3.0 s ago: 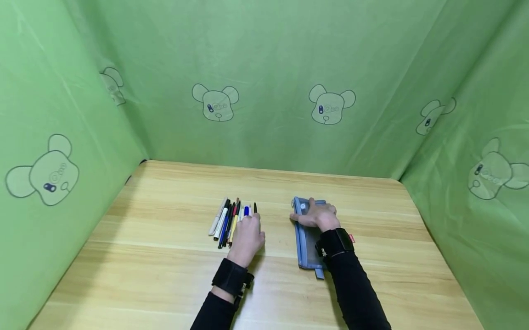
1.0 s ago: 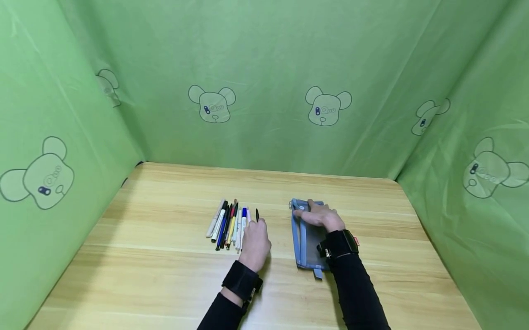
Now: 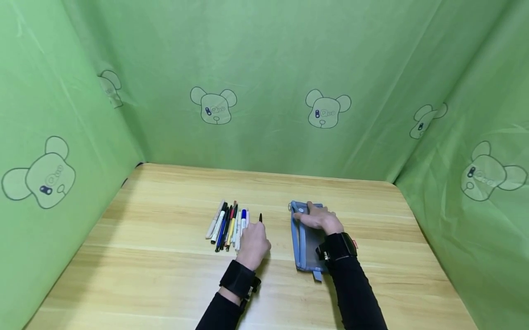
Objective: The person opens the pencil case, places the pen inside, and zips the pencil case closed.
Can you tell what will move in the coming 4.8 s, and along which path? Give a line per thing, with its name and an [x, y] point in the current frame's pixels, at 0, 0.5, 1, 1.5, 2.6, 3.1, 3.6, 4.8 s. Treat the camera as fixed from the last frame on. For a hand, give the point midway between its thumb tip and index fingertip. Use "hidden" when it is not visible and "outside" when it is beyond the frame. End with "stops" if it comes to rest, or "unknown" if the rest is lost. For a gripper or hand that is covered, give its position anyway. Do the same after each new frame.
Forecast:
dark blue ballpoint pen: [261, 221] [266, 221] [273, 226] [285, 234] [297, 241] hidden hidden hidden
left hand: [266, 242] [265, 238] [276, 237] [288, 235] [299, 238] [305, 239] [312, 237] [310, 229]

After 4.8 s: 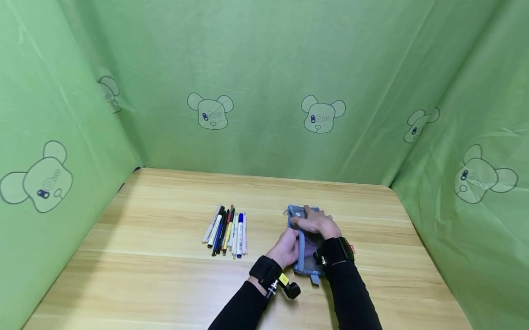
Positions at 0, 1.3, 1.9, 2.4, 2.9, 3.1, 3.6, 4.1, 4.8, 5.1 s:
pale pink pen: [246, 235] [246, 235] hidden hidden hidden hidden hidden hidden hidden [249, 210]
left hand: [307, 232] [275, 218] [258, 219] [252, 222] [249, 221] [248, 221] [250, 222] [253, 224] stops

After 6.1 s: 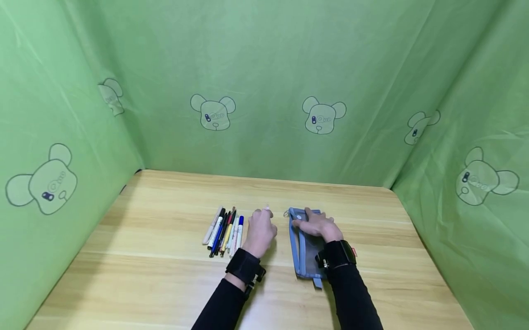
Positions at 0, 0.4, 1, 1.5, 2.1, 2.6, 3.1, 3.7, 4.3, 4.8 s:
pale pink pen: [268, 211] [278, 230] [286, 235] [292, 239] [298, 242] [305, 244] hidden hidden hidden hidden
left hand: [274, 221] [284, 223] [291, 229] [294, 231] [299, 235] [307, 236] [310, 236] stops

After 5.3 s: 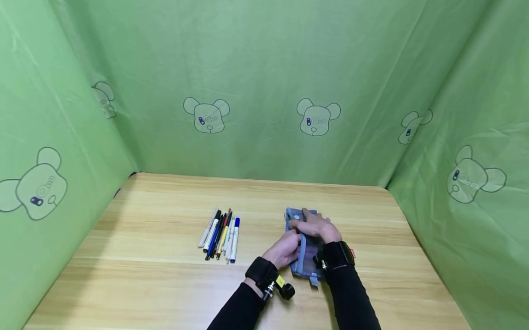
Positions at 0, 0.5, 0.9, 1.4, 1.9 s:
left hand: [308, 235] [303, 233] [304, 235] [298, 239] [279, 227]

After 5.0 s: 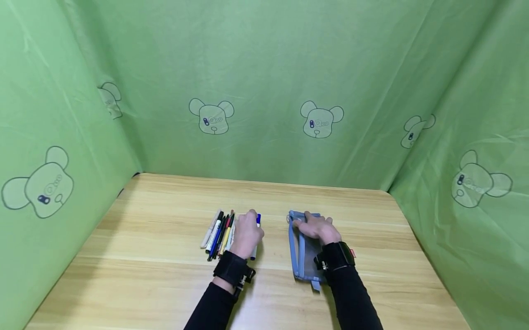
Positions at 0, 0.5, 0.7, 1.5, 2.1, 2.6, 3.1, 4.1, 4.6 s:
white marker with blue cap: [256, 236] [269, 237] [274, 237] [282, 239] [288, 241] [293, 244] [297, 247] [307, 250] [311, 253]
left hand: [259, 226] [271, 223] [276, 223] [283, 224] [288, 225] [294, 229] [296, 230] [301, 236] [304, 238]

